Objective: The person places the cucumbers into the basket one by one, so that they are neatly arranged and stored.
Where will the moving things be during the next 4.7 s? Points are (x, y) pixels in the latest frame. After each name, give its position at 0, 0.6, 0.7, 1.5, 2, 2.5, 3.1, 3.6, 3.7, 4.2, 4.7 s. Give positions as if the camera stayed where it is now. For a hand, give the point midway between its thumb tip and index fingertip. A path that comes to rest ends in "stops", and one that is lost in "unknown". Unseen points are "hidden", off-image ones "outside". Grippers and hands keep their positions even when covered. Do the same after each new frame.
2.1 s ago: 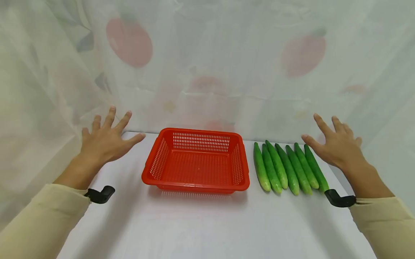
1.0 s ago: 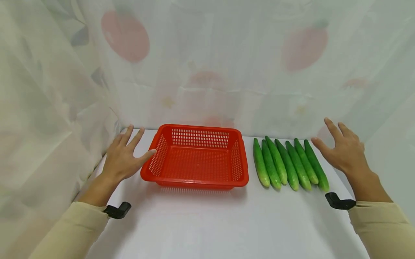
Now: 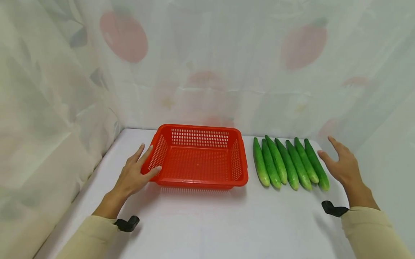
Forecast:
green cucumber: (317, 165) (317, 165) (317, 165) (317, 165) (316, 164) (317, 164) (321, 165) (326, 159) (327, 158) (323, 151) (313, 145)
right hand: (324, 144) (324, 152) (324, 153) (320, 165) (318, 170) (322, 173) (330, 173) (339, 169) (340, 168) (336, 159) (333, 153)

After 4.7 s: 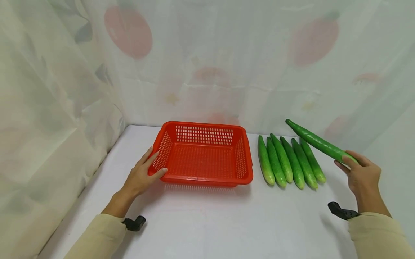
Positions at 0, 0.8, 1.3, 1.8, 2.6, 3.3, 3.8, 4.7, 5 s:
green cucumber: (320, 144) (296, 135) (280, 137) (261, 141) (236, 149) (215, 160) (208, 166) (206, 171) (204, 172)
right hand: (341, 152) (322, 143) (306, 142) (288, 142) (258, 147) (234, 154) (225, 158) (216, 167) (216, 168)

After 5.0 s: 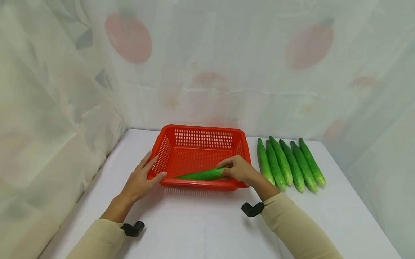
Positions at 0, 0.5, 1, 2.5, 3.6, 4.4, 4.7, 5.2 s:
right hand: (215, 171) (215, 172) (218, 165) (279, 150) (323, 150) (323, 160) (320, 162) (317, 164)

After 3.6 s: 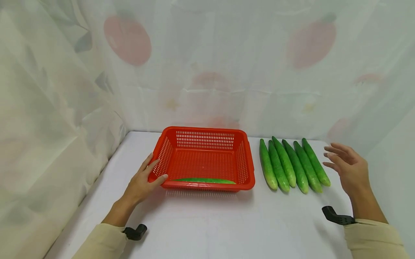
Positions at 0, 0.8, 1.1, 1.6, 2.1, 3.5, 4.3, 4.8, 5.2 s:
green cucumber: (316, 163) (316, 163) (316, 163) (316, 163) (315, 162) (323, 157) (321, 147) (314, 141) (304, 137)
right hand: (327, 150) (327, 160) (324, 162) (321, 164) (319, 169) (332, 166) (332, 157) (330, 151) (322, 147)

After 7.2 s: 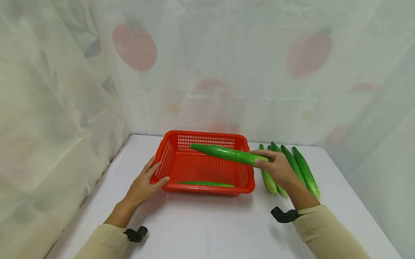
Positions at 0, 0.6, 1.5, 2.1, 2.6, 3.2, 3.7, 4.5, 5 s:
green cucumber: (230, 155) (213, 166) (206, 173) stops
right hand: (248, 158) (228, 164) (219, 169) (219, 167) (228, 153) (254, 144) (279, 144) (308, 148) (318, 152)

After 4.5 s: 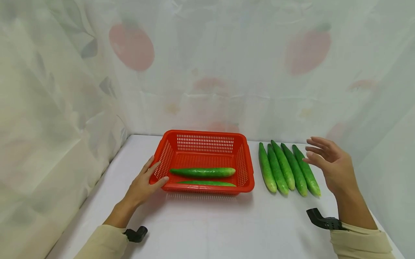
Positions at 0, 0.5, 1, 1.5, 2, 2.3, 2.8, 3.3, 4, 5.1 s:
green cucumber: (307, 170) (307, 170) (307, 170) (307, 170) (307, 170) (307, 170) (306, 170) (310, 169) (317, 162) (297, 145)
right hand: (307, 147) (318, 151) (318, 158) (317, 163) (312, 169) (310, 171) (309, 176) (316, 175) (326, 169) (321, 155)

